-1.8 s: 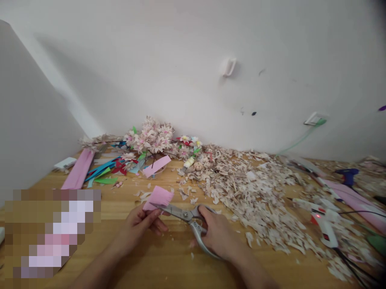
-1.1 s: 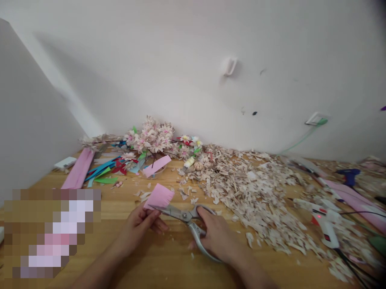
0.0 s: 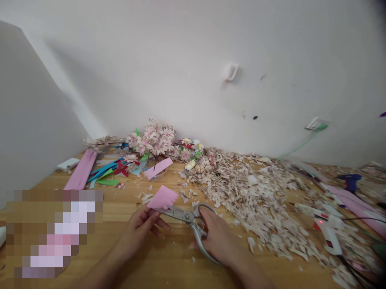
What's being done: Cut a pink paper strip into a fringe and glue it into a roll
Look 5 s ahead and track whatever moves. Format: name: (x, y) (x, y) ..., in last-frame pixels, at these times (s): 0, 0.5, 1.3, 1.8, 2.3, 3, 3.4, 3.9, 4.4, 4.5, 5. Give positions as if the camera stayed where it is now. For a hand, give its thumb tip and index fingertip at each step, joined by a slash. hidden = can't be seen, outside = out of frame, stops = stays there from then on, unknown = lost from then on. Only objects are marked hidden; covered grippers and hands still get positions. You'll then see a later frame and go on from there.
right hand: (195, 240)/(196, 218) (194, 238)/(198, 218) (192, 234)/(201, 224) (193, 236)/(202, 224) (194, 240)/(196, 223) (193, 241)/(199, 226) (191, 243)/(196, 224) (192, 243)/(199, 226) stops

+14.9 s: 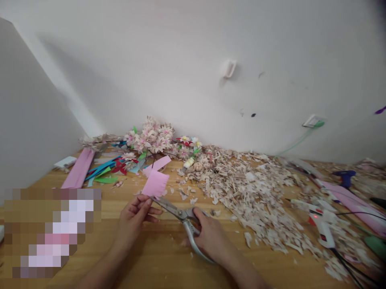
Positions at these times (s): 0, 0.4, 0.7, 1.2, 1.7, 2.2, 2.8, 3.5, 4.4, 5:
small pink paper strip: (156, 184) (156, 184) (155, 184) (159, 185) (158, 186) (157, 186) (152, 184) (168, 212) (167, 220) (170, 215)
large silver scissors: (182, 214) (183, 215) (183, 216) (184, 215) (183, 215) (182, 214) (212, 208) stops
left hand: (155, 200)/(151, 201) (155, 200)/(151, 201) (156, 200)/(151, 200) (155, 199)/(150, 197) (154, 199)/(151, 198) (153, 198)/(151, 198) (149, 194)/(145, 193) (164, 209)/(158, 210) (166, 215)/(166, 210) (165, 213)/(160, 217)
right hand: (185, 240)/(193, 224) (184, 240)/(192, 225) (184, 241)/(192, 225) (184, 241)/(193, 225) (185, 239)/(193, 225) (184, 239)/(192, 224) (222, 223)/(223, 216) (219, 219)/(222, 214) (169, 220)/(177, 210) (170, 213)/(179, 209)

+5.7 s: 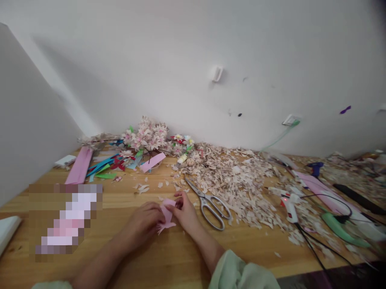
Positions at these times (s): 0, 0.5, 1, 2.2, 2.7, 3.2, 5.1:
small pink paper strip: (167, 214) (166, 217) (167, 218) (162, 226) stops
white hot glue gun: (286, 201) (286, 201) (290, 197) (187, 216) (181, 213) (178, 212) (178, 211)
left hand: (163, 223)/(167, 226) (164, 224)/(162, 225) (160, 225)/(165, 232) (149, 234)/(159, 237) (151, 228)/(158, 233) (151, 232)/(159, 236) (150, 232)/(157, 237)
right hand: (167, 205)/(174, 197) (289, 222)/(288, 226) (286, 200)/(288, 206) (185, 227)/(194, 228) (177, 226)/(189, 225) (175, 225)/(182, 220) (176, 223)/(185, 219)

